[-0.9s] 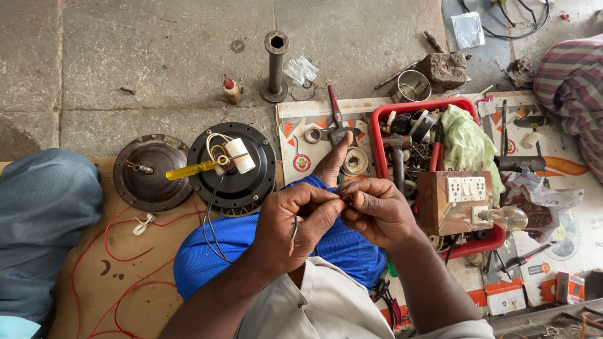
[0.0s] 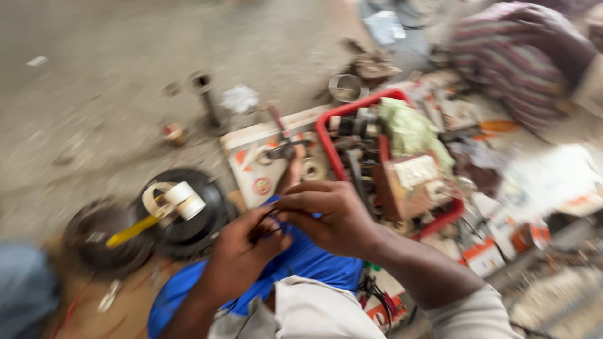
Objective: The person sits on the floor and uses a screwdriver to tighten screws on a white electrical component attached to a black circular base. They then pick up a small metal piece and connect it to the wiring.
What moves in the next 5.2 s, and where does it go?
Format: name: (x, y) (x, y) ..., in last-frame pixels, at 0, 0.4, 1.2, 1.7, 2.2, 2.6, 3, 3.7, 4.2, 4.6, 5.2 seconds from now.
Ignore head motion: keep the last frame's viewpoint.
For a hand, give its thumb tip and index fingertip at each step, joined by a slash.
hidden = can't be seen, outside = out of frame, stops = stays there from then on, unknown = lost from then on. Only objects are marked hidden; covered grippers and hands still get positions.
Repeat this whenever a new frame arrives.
thin black wire: (271, 215) (283, 221) (266, 223) (271, 226) (251, 230) (288, 218) (288, 215) (280, 219) (284, 230) (288, 225) (213, 282)
left hand: (285, 237)/(282, 216) (268, 230)/(273, 232) (242, 219)/(250, 238) (258, 240)/(255, 229) (244, 228)/(245, 221) (278, 229)/(280, 226) (270, 228)/(271, 224) (269, 236)/(269, 230) (274, 244)/(276, 242) (286, 236)/(286, 233) (275, 196)/(278, 201)
right hand: (284, 218)/(277, 207) (296, 218)/(293, 216) (287, 233)/(281, 206) (280, 221)/(278, 229) (314, 205)/(316, 206) (325, 206)/(317, 197) (304, 218)/(300, 209) (305, 205)/(293, 206) (303, 215)/(293, 216) (300, 214)/(292, 214) (299, 212)/(288, 204)

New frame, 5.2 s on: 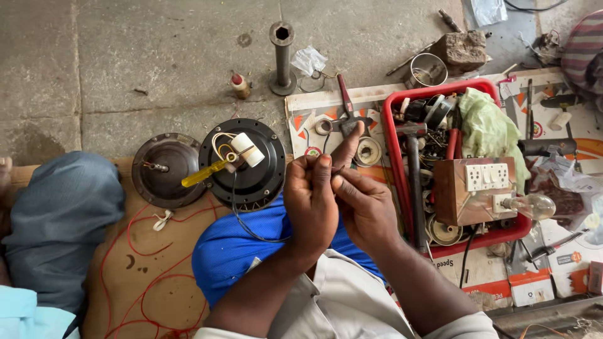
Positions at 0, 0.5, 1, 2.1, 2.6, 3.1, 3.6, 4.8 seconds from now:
black fan motor with white capacitor: (242, 165) (242, 165) (242, 165) (242, 165) (242, 165) (239, 159) (328, 140) (384, 151)
yellow-handled screwdriver: (204, 173) (204, 173) (204, 173) (204, 173) (204, 173) (226, 170) (334, 158) (400, 162)
thin black wire: (247, 229) (253, 230) (355, 175) (353, 186) (331, 219) (329, 208) (414, 211) (441, 232)
left hand: (324, 160)/(325, 166) (345, 182)/(339, 182) (343, 183)/(335, 164) (340, 176)/(344, 170) (254, 179)/(226, 163) (243, 180)/(224, 191) (350, 203)/(329, 192) (408, 212)/(393, 203)
right hand: (342, 183)/(333, 173) (356, 166)/(344, 166) (361, 184)/(353, 179) (366, 191)/(358, 186) (377, 178)/(374, 170) (396, 168)/(389, 164) (519, 165)/(516, 167) (504, 179)/(509, 185)

